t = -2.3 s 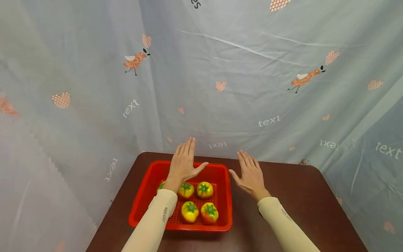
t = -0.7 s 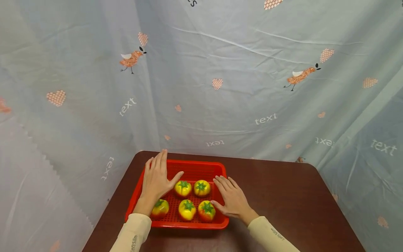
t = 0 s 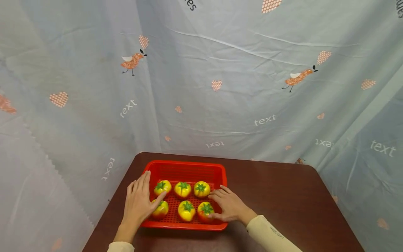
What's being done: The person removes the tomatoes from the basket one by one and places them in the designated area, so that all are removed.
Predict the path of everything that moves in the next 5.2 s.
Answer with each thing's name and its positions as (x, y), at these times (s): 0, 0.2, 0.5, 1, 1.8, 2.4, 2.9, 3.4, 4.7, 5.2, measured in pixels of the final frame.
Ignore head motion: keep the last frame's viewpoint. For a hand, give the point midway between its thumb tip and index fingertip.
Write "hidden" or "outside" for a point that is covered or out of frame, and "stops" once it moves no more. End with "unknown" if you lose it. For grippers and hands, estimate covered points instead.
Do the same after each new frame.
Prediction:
yellow-red tomato with green top: (205, 211) (205, 211) (205, 211) (205, 211) (202, 212) (201, 210) (201, 204) (202, 196) (217, 177) (226, 175)
left hand: (150, 181) (146, 188) (142, 196) (139, 202) stops
right hand: (200, 205) (199, 206) (199, 208) (200, 210) (190, 213) (191, 210) (191, 204) (191, 197) (205, 178) (215, 176)

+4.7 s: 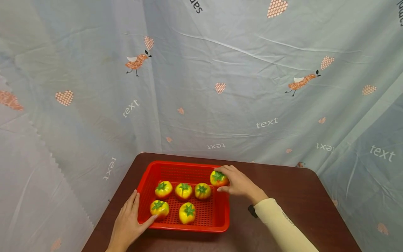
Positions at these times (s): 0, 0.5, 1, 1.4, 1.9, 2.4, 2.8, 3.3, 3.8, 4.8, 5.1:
yellow-red tomato with green top: (219, 178) (229, 177) (237, 179) (240, 184) (239, 191) (239, 195) stops
right hand: (207, 180) (217, 177) (225, 179) (228, 184) (227, 191) (227, 195) stops

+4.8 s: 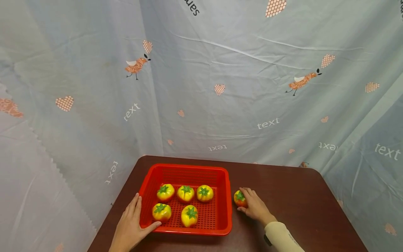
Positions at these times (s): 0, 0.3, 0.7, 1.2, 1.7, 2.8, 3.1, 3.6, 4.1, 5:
right hand: (230, 197) (230, 197) (229, 197) (227, 190) (223, 179) (198, 183) (193, 186) (188, 191) (185, 198) (179, 210)

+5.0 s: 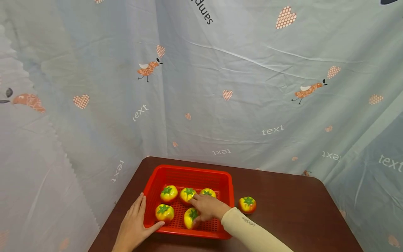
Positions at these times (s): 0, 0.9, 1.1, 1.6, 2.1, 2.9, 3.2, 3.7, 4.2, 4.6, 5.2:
yellow-red tomato with green top: (192, 218) (192, 220) (192, 220) (191, 220) (190, 220) (191, 218) (195, 210) (200, 204) (210, 194) (216, 189) (225, 183)
right hand: (183, 212) (180, 218) (180, 220) (179, 219) (178, 218) (179, 215) (182, 207) (187, 202) (197, 191) (204, 186) (213, 180)

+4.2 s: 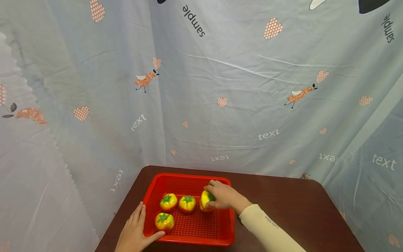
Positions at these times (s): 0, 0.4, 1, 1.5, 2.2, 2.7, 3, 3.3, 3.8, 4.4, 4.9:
yellow-red tomato with green top: (208, 199) (215, 194) (224, 188) (236, 184) (257, 182) (267, 189) (269, 192) (270, 197) (270, 204) (271, 207) (270, 208)
right hand: (196, 196) (203, 192) (211, 185) (224, 183) (246, 180) (255, 187) (257, 190) (258, 195) (258, 201) (259, 205) (258, 206)

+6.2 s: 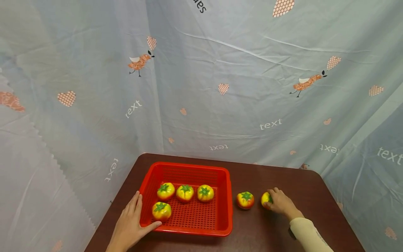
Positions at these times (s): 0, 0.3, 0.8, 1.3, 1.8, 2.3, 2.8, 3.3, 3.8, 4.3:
right hand: (257, 197) (258, 197) (257, 196) (255, 193) (251, 184) (238, 175) (224, 174) (211, 179) (202, 185) (198, 189)

